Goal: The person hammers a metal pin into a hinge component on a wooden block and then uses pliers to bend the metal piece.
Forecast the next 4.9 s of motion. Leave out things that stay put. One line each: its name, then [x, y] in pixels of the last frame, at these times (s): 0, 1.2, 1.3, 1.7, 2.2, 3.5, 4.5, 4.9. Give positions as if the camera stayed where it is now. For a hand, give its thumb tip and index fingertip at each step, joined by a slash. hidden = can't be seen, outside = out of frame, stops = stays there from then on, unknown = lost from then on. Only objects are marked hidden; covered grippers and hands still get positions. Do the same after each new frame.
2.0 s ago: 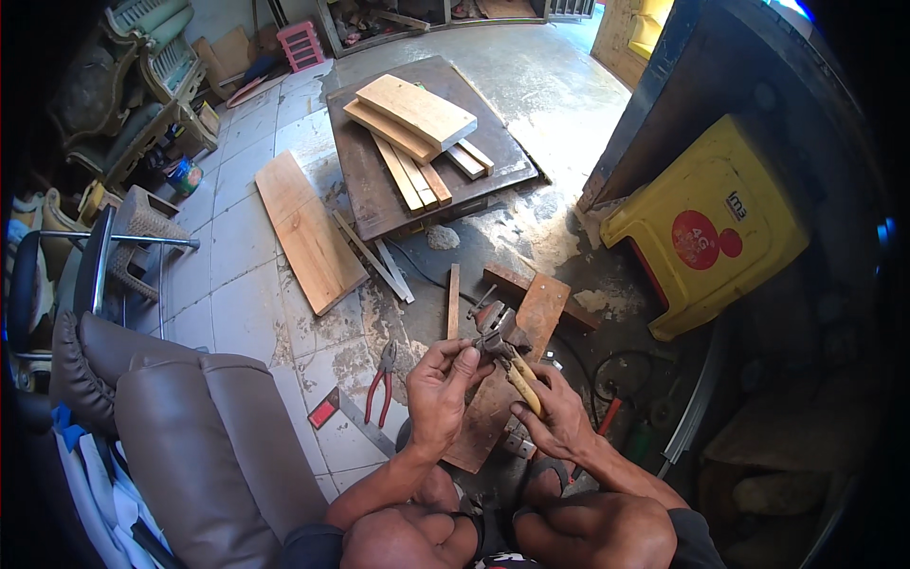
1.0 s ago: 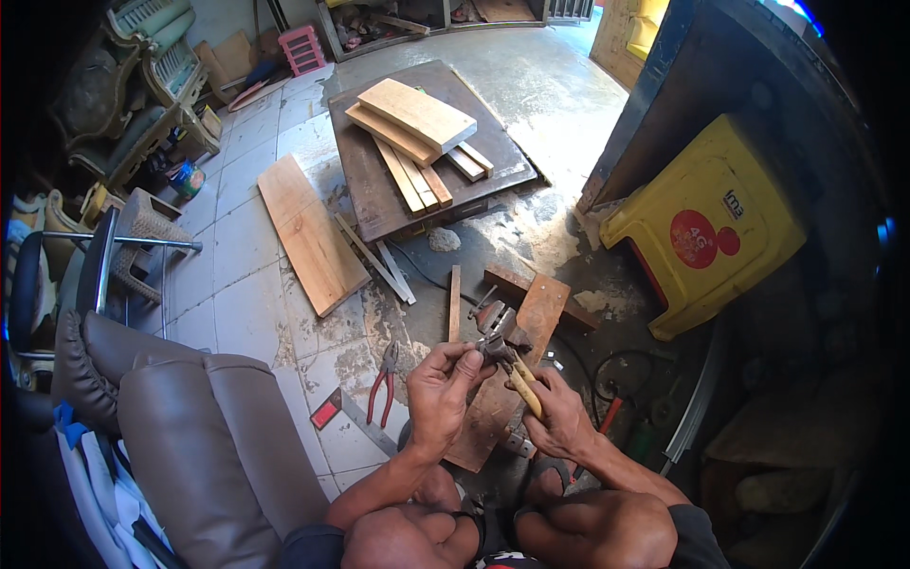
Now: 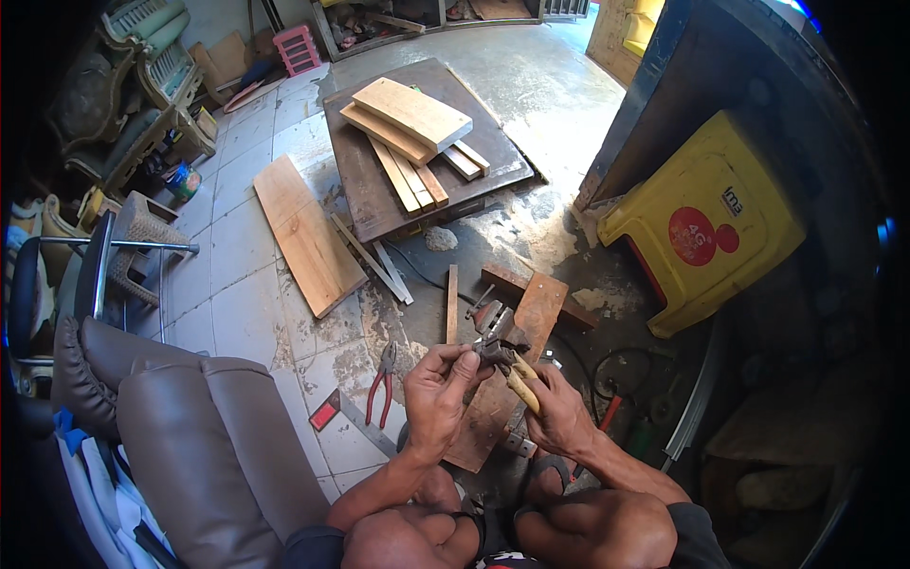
small wooden-handled hammer: [520, 384] [519, 381] [522, 382] [521, 384] [554, 358] [616, 399] stops
small metal hinge piece: [479, 347] [479, 343] [482, 342] [477, 346] [461, 345] [478, 351] [477, 347] [486, 376]
thin metal pin: hidden hidden hidden hidden hidden [483, 356] [523, 354] [536, 371]
left hand: [470, 356]/[473, 349] [471, 352]/[472, 345] [472, 353]/[474, 345] [468, 354]/[470, 346] [446, 351]/[456, 344] [467, 361]/[468, 350] [461, 356]/[468, 348] [475, 375]/[476, 367]
right hand: [533, 406]/[518, 377] [529, 411]/[516, 374] [531, 411]/[518, 374] [534, 413]/[515, 382] [561, 394]/[553, 362] [490, 371]/[492, 350] [537, 367]/[534, 353] [544, 380]/[542, 368]

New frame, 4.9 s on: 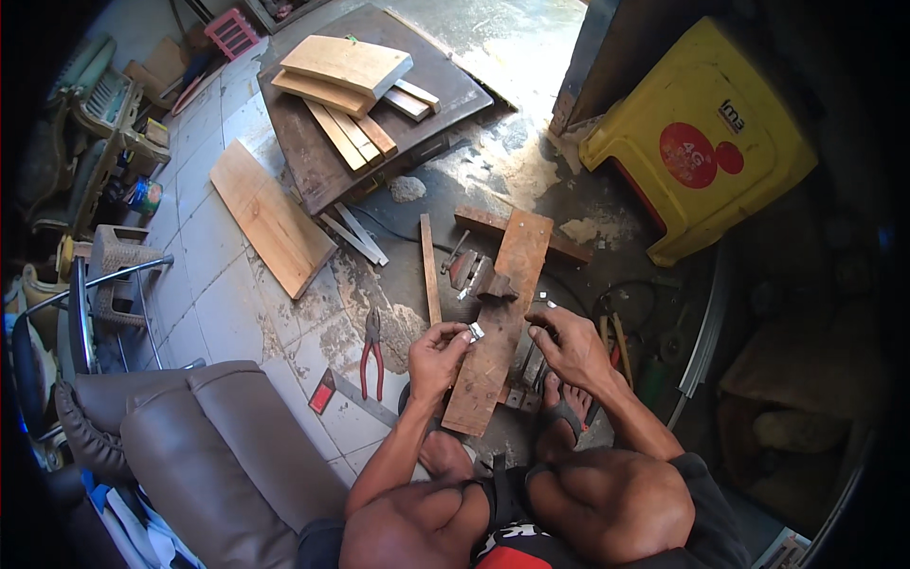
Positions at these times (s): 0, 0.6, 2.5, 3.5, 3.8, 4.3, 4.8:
small metal hinge piece: [475, 331] [460, 301] [452, 296] stops
thin metal pin: [528, 321] [519, 302] hidden hidden hidden hidden hidden
metal vise handle: [455, 249] [455, 249] [424, 257] [428, 262] [418, 285] [429, 262] [424, 274]
left hand: [463, 332]/[463, 323] [452, 308]/[448, 292] [451, 300]/[441, 290] [454, 300]/[443, 290] [452, 302]/[440, 291] stops
right hand: [537, 331]/[533, 317] [528, 312]/[526, 294] [407, 266]/[409, 261] [432, 274]/[428, 270] [409, 292]/[426, 300] [434, 273]/[433, 267] [419, 298]/[396, 301]

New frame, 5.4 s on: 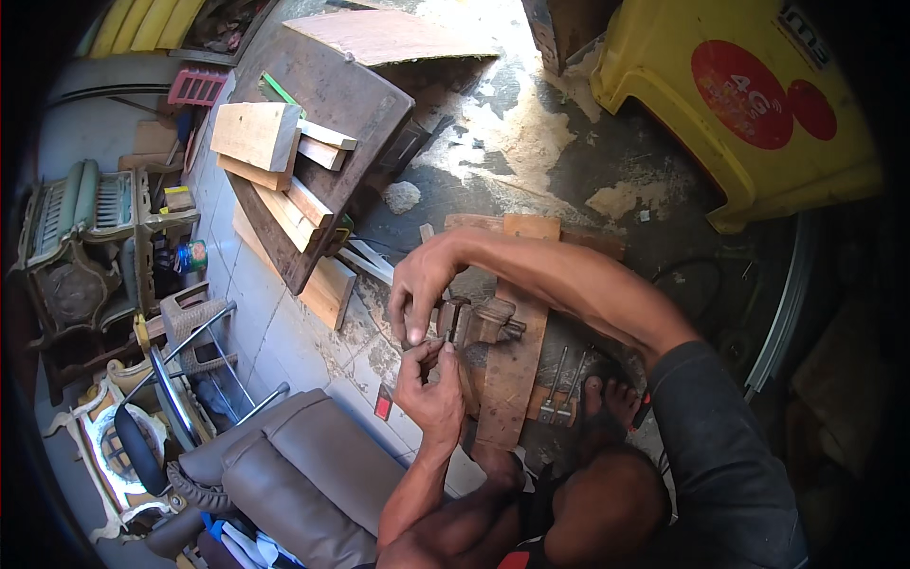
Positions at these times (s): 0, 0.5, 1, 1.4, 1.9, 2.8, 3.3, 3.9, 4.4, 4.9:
small metal hinge piece: [445, 344] [451, 347] [442, 334] [464, 317] [472, 321] [485, 316] [482, 318] [478, 319] [479, 319] [467, 323]
metal vise handle: [424, 316] [429, 322] [446, 312] [460, 304] [476, 295] [466, 298] [471, 274] [467, 306] [478, 273] [455, 308]
left hand: [446, 346]/[436, 345] [448, 358]/[439, 354] [435, 350]/[421, 343] [433, 328]/[420, 313] [469, 306]/[474, 306] [458, 297]/[468, 289] [463, 247]/[486, 247] [459, 319]/[463, 313] [466, 243]/[481, 236] [459, 333]/[449, 313]
right hand: [414, 345]/[405, 337] [406, 370]/[424, 353] [459, 340]/[456, 324] [490, 318]/[475, 313] [514, 311]/[483, 312] [530, 312]/[493, 310] [531, 313]/[487, 308] [527, 314]/[485, 310] [521, 306]/[486, 310] [506, 309]/[471, 292]

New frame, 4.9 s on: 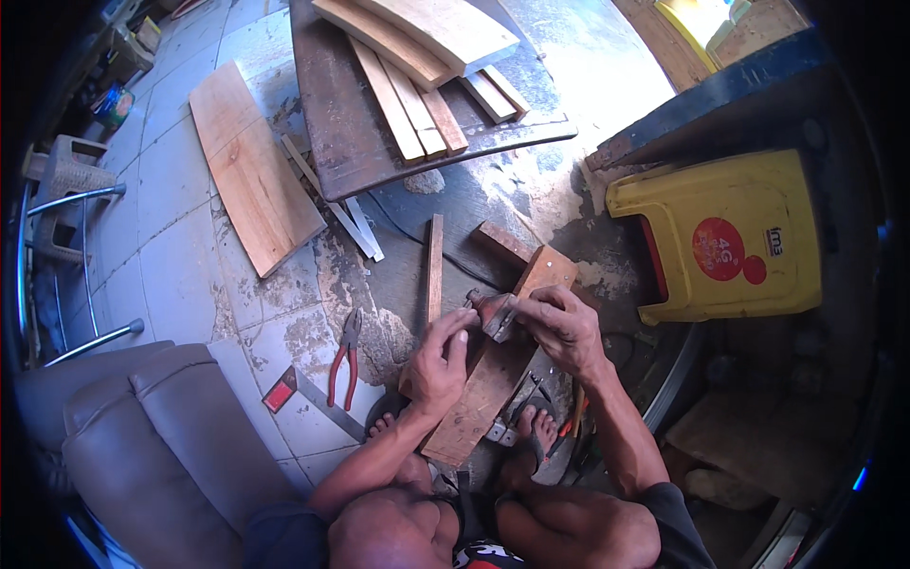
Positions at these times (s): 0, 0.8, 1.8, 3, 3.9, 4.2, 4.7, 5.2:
claw hammer with orange and black handle: [581, 411] [581, 411] [581, 411] [581, 411] [581, 411] [582, 408] [585, 404] [619, 387]
narrow wooden stick: [434, 302] [431, 314] [444, 317] stops
metal vise handle: [468, 304] [435, 295] [424, 296] [478, 282] [469, 279] [468, 274] [474, 267] [486, 263]
left hand: [461, 330]/[458, 307] [437, 299]/[440, 300] [435, 282]/[452, 284] [495, 264]/[493, 287] [487, 259]/[486, 275] [486, 253]/[480, 272] [489, 247]/[477, 267] [506, 237]/[479, 270]
right hand: [532, 318]/[520, 293] [540, 341]/[546, 315] [505, 343]/[513, 311] [518, 318]/[529, 303] [582, 370]/[602, 356] [577, 380]/[595, 365] [582, 396]/[598, 391] [608, 387]/[623, 367]

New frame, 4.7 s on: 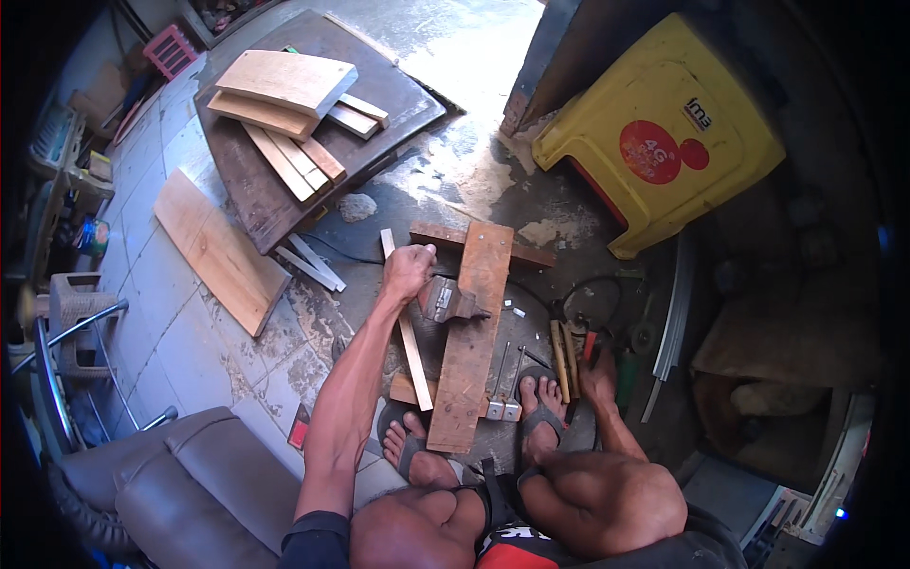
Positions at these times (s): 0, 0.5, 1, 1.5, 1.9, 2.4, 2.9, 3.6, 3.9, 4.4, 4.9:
claw hammer with orange and black handle: [587, 361] [591, 334] [475, 313] [474, 313] [472, 311] [466, 319] [489, 311] [500, 330] [511, 326] [507, 339] [503, 338]
right hand: [584, 355]/[601, 344] [591, 335]/[600, 310] [526, 312]/[468, 274] [522, 314]/[465, 279] [517, 315]/[463, 277] [512, 319]/[456, 280] [521, 317]/[480, 280] [507, 329]/[499, 295] [508, 327]/[503, 291] [503, 335]/[498, 308] [500, 341]/[496, 314]

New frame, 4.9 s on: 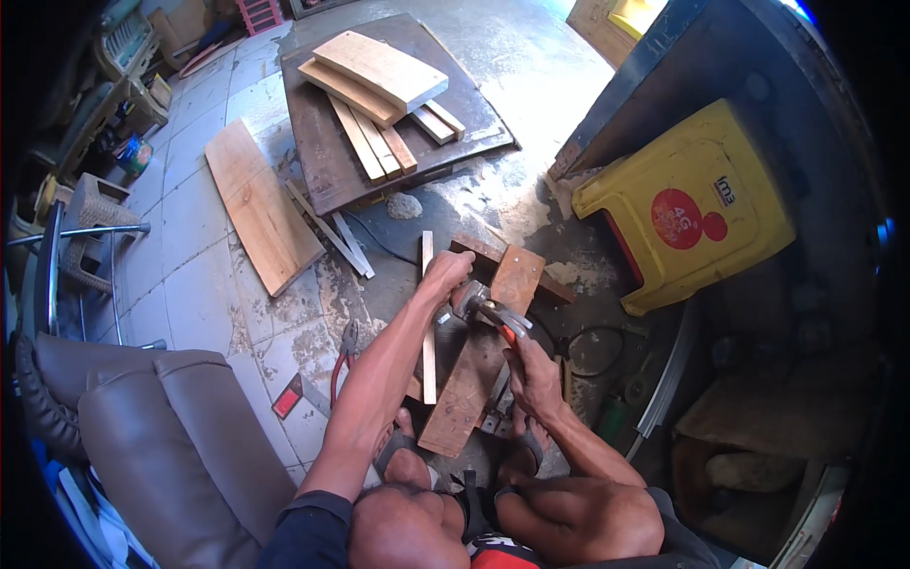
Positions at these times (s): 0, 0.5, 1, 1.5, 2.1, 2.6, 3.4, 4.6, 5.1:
claw hammer with orange and black handle: [518, 350] [525, 350] [523, 342] [565, 281] [588, 366] [590, 351] stops
red-handled pliers: [346, 354] [346, 354] [346, 354] [346, 354] [346, 354] [398, 377] [482, 274] [465, 287] [466, 285]
left hand: [469, 257]/[467, 274] [468, 258]/[468, 271] [470, 258]/[470, 271] [455, 256]/[462, 267] [394, 324]/[372, 309] [391, 336]/[397, 333] [482, 313]/[454, 290] stops
right hand: [509, 359]/[512, 332] [514, 353]/[514, 327] [516, 349]/[517, 328] [556, 292]/[550, 253] [590, 378]/[603, 359] [475, 404]/[457, 363] [508, 274]/[481, 263] [463, 293]/[452, 273] [474, 285]/[474, 270]

